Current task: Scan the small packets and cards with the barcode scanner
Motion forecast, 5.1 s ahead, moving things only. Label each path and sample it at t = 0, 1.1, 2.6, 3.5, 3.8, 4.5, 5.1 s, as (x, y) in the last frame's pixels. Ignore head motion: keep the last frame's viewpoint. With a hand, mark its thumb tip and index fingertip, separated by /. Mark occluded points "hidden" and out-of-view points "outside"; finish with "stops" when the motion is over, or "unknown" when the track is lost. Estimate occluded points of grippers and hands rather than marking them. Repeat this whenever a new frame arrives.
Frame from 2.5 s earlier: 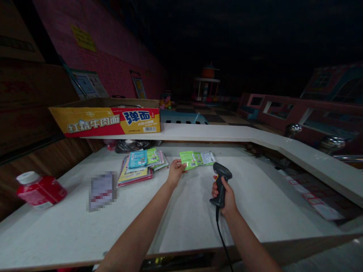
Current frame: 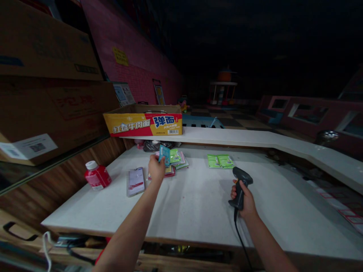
black barcode scanner: (240, 187) (216, 201) (238, 186) (237, 187) stops
blue packet: (164, 156) (189, 165) (203, 161) (213, 159) stops
green packet: (175, 156) (175, 156) (175, 156) (175, 156) (175, 156) (174, 156) (187, 165)
left hand: (163, 157)/(159, 158) (186, 170)/(185, 170) (201, 163)/(199, 164) (202, 156)/(203, 155) (176, 154)/(169, 151) (170, 156)/(165, 155) (187, 169)/(184, 167)
right hand: (239, 181)/(235, 182) (207, 196)/(210, 198) (238, 179)/(232, 181) (235, 179)/(231, 181) (235, 180)/(231, 182) (234, 180)/(230, 182) (233, 182)/(229, 183)

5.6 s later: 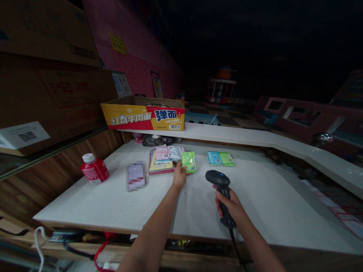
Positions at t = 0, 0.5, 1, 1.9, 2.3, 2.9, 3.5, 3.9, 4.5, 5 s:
black barcode scanner: (222, 195) (220, 198) (239, 187) (241, 185) (241, 184) (241, 184) (241, 187) (240, 188) (240, 188) (235, 187)
green packet: (189, 162) (189, 162) (190, 162) (222, 151) (225, 154) stops
pink packet: (162, 153) (162, 153) (162, 153) (162, 153) (162, 153) (162, 153) (162, 153) (161, 152) (166, 149) (191, 164)
left hand: (188, 166)/(186, 164) (188, 165)/(186, 163) (189, 165)/(186, 163) (221, 153)/(221, 152) (221, 159)/(223, 158) (224, 162)/(226, 158) (185, 155)/(185, 151) (164, 155)/(154, 157) (163, 152)/(161, 154) (189, 167)/(187, 167)
right hand: (216, 191)/(215, 188) (211, 193)/(213, 196) (238, 179)/(232, 181) (242, 176)/(235, 178) (241, 175)/(235, 178) (240, 175)/(234, 178) (239, 179)/(234, 180) (238, 180)/(234, 182) (237, 180)/(233, 181) (231, 181)/(228, 183)

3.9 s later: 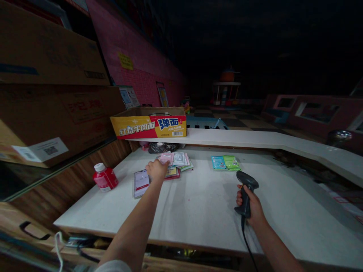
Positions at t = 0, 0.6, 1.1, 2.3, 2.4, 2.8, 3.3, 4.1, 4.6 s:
black barcode scanner: (246, 193) (245, 193) (240, 193) (233, 198) (237, 194) (243, 192) stops
pink packet: (165, 159) (169, 155) (195, 169) (195, 170) (195, 170) (198, 167) (216, 156) (217, 160) (217, 160)
left hand: (168, 161)/(159, 163) (166, 158)/(165, 160) (192, 172)/(191, 173) (193, 172)/(191, 172) (194, 172)/(192, 172) (197, 169)/(194, 171) (214, 157)/(212, 158) (203, 160)/(202, 155) (181, 160)/(170, 158)
right hand: (243, 185)/(239, 186) (241, 185)/(238, 186) (234, 186)/(233, 188) (227, 191)/(225, 192) (234, 187)/(229, 188) (244, 184)/(235, 186) (242, 182)/(234, 185) (241, 183)/(235, 186) (241, 185)/(235, 187)

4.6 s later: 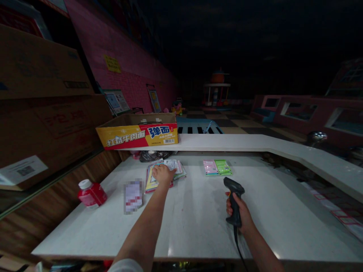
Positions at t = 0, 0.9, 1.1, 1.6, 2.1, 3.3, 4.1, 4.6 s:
black barcode scanner: (235, 200) (235, 200) (235, 200) (216, 208) (202, 216) (233, 197) stops
silver-white packet: (170, 165) (189, 178) (190, 179) (183, 178) (182, 177) (198, 174) (220, 162) (220, 165)
left hand: (174, 169)/(162, 167) (192, 182)/(188, 178) (196, 183)/(192, 177) (188, 181)/(184, 175) (188, 181)/(187, 176) (198, 176)/(194, 175) (222, 167)/(219, 166) (207, 166)/(208, 164)
right hand: (233, 193)/(227, 194) (232, 192)/(228, 194) (232, 193)/(228, 194) (210, 199)/(207, 199) (197, 204)/(196, 207) (233, 189)/(227, 190) stops

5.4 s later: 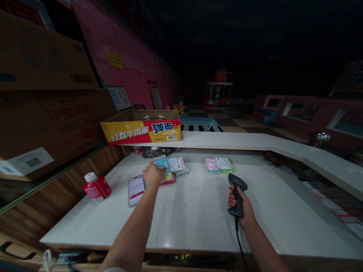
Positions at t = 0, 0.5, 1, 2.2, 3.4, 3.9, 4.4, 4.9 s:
black barcode scanner: (238, 194) (237, 194) (230, 196) (231, 192) (237, 188) (236, 189) stops
blue packet: (162, 165) (180, 164) (192, 174) hidden (213, 161) stops
left hand: (165, 168)/(154, 167) (181, 169)/(179, 169) (194, 178)/(191, 175) unknown
right hand: (236, 188)/(231, 188) (236, 187)/(231, 188) (226, 189)/(224, 191) (227, 186)/(225, 186) (235, 181)/(230, 183) (235, 182)/(230, 183) stops

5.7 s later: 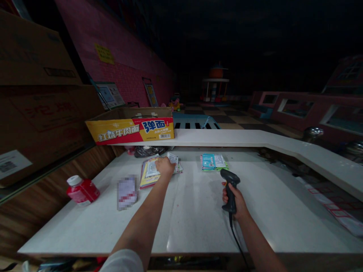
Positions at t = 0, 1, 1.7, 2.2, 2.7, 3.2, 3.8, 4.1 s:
black barcode scanner: (230, 190) (219, 201) (222, 204) (237, 194) stops
silver-white packet: (172, 159) (188, 180) (188, 179) (190, 177) (212, 159) (219, 157) stops
left hand: (174, 163)/(166, 161) (188, 177)/(187, 175) (188, 177)/(188, 176) (187, 175)/(185, 177) (211, 163)/(207, 163) (215, 160)/(212, 158) (218, 167)/(218, 160) (218, 166)/(217, 158)
right hand: (228, 183)/(224, 184) (211, 201)/(213, 199) (216, 202)/(215, 202) (238, 187)/(231, 188) (239, 184)/(232, 186) stops

